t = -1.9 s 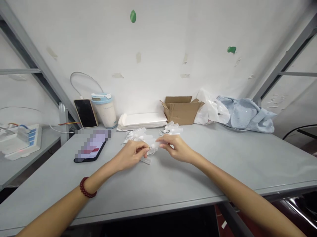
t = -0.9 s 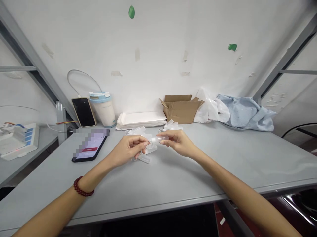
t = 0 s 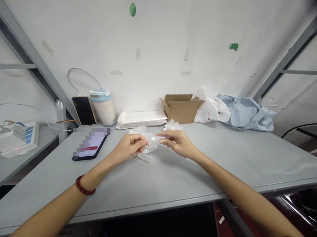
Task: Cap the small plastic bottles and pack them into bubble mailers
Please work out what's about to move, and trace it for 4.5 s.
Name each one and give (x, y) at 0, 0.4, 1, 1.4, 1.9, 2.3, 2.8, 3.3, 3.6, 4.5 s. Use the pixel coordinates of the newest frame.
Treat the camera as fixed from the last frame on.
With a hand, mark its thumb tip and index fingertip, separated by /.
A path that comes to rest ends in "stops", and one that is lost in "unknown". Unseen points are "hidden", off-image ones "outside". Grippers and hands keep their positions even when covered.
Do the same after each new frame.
small clear plastic bottle with white cap: (158, 139) (158, 142) (156, 139) (140, 128) stops
small clear plastic bottle with white cap: hidden hidden hidden (176, 128) (173, 129) (160, 135) (164, 133) (162, 137) (160, 139) (159, 139)
left hand: (149, 140)/(146, 148) (150, 145)/(145, 153) (145, 141)/(144, 147) (133, 126)/(130, 132) (139, 131)/(136, 136) (147, 139)/(148, 137) (146, 140)/(147, 138) (147, 140)/(149, 144) (149, 139)/(148, 145) (149, 140)/(147, 147)
right hand: (160, 141)/(156, 136) (158, 146)/(154, 143) (159, 143)/(155, 135) (177, 131)/(174, 125) (176, 129)/(174, 128) (161, 138)/(158, 134) (164, 133)/(160, 134) (161, 135)/(159, 140) (160, 137)/(158, 142) (159, 138)/(156, 143)

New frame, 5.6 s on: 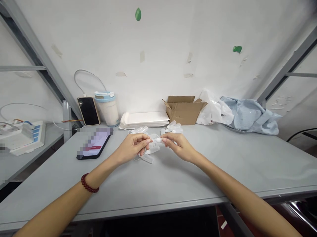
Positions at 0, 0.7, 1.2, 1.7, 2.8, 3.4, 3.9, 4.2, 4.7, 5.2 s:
small clear plastic bottle with white cap: (162, 140) (162, 140) (161, 141) (159, 146) (159, 147) (146, 135) (147, 134) (147, 134) hidden hidden
small clear plastic bottle with white cap: hidden hidden hidden hidden hidden (165, 135) (164, 134) (164, 135) (156, 143) (148, 135)
left hand: (151, 140)/(149, 148) (152, 140)/(150, 147) (152, 142)/(150, 148) (154, 148)/(150, 154) (155, 148)/(150, 156) (137, 137)/(134, 143) (135, 134)/(132, 139) (138, 135)/(137, 140) (154, 148)/(151, 148) (141, 135)/(139, 143)
right hand: (163, 138)/(160, 144) (163, 138)/(160, 144) (162, 140)/(161, 147) (160, 145)/(159, 150) (159, 145)/(158, 148) (170, 139)/(162, 136) (165, 139)/(162, 140) (164, 138)/(163, 141) (158, 145)/(154, 143) (175, 134)/(171, 133)

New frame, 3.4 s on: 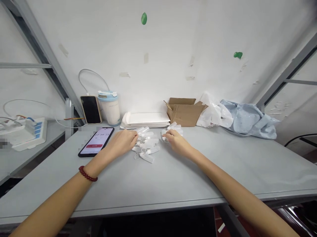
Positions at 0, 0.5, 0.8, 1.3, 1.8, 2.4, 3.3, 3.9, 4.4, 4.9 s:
small clear plastic bottle with white cap: (165, 136) (164, 135) (165, 136) (157, 143) (149, 135) (149, 134) hidden hidden hidden hidden
small clear plastic bottle with white cap: hidden hidden hidden hidden (175, 134) (172, 136) (164, 136) (162, 138) stops
left hand: (138, 136)/(135, 142) (136, 134)/(133, 138) (139, 135)/(138, 139) (154, 147)/(152, 148) (142, 135)/(140, 143) (142, 136)/(133, 144) (150, 136)/(150, 139) (153, 140)/(151, 146) stops
right hand: (170, 139)/(162, 137) (165, 140)/(162, 141) (165, 139)/(163, 141) (159, 145)/(155, 143) (175, 135)/(171, 134) (179, 138)/(174, 138) (166, 139)/(160, 134) (165, 138)/(161, 136) (164, 139)/(160, 137) (163, 142)/(158, 140)

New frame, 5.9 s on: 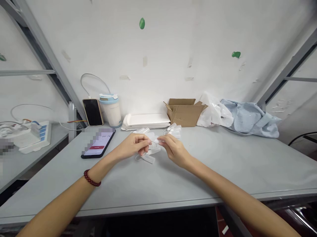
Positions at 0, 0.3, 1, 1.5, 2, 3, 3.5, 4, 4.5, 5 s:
small clear plastic bottle with white cap: (159, 141) (159, 147) (151, 142) (152, 142) (152, 142) hidden hidden hidden hidden hidden
small clear plastic bottle with white cap: hidden hidden (176, 132) (173, 136) (171, 130) (162, 137) (162, 139) (162, 140) (160, 142) (160, 137)
left hand: (152, 141)/(149, 148) (156, 149)/(151, 154) (143, 143)/(137, 148) (144, 136)/(136, 143) (148, 136)/(147, 139) (151, 139)/(150, 144) (151, 139)/(149, 145) (152, 141)/(149, 146) (152, 141)/(150, 145) (149, 137)/(150, 142)
right hand: (162, 143)/(157, 142) (163, 147)/(157, 147) (173, 132)/(172, 130) (175, 139)/(174, 138) (172, 129)/(168, 130) (165, 138)/(162, 136) (165, 139)/(161, 138) (164, 140)/(161, 139) (164, 144)/(158, 141) (165, 140)/(159, 137)

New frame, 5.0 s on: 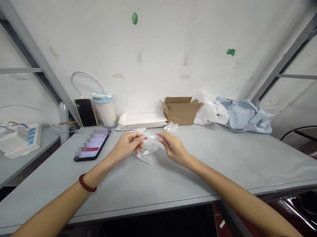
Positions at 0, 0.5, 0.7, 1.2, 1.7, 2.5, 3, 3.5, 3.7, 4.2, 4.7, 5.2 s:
small clear plastic bottle with white cap: (157, 137) (143, 128) (140, 128) (136, 125) (138, 129) stops
small clear plastic bottle with white cap: hidden (170, 132) (171, 132) (171, 134) (170, 135) (160, 139) stops
left hand: (145, 136)/(146, 142) (136, 129)/(133, 133) (133, 128)/(131, 131) (128, 127)/(127, 129) (128, 132)/(128, 129) (148, 140)/(148, 146) (150, 141)/(149, 148) (150, 140)/(149, 146) (150, 140)/(149, 146) (150, 142)/(149, 150) (149, 140)/(150, 147) (149, 141)/(150, 146)
right hand: (161, 140)/(156, 137) (168, 133)/(164, 128) (172, 135)/(168, 130) (173, 136)/(169, 133) (172, 137)/(170, 136) (160, 138)/(157, 140) stops

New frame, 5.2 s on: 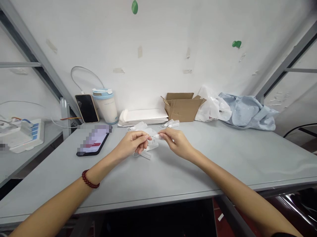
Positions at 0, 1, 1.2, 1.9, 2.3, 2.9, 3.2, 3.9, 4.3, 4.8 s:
small clear plastic bottle with white cap: (160, 136) (159, 138) (159, 140) (159, 142) (160, 140) (159, 138) (142, 120) (146, 127) stops
left hand: (149, 137)/(151, 142) (151, 138)/(148, 147) (151, 140)/(148, 149) (152, 144)/(150, 151) (150, 141)/(152, 145) (150, 140)/(149, 144) (134, 123)/(135, 127) (135, 125)/(132, 133) (136, 126)/(133, 134) (138, 127)/(135, 136)
right hand: (161, 134)/(158, 137) (161, 136)/(157, 140) (160, 138)/(156, 141) (161, 139)/(157, 144) (160, 136)/(159, 142) (163, 132)/(163, 139) (177, 126)/(174, 123) (172, 128)/(166, 122) (172, 130)/(169, 125) (172, 131)/(169, 126)

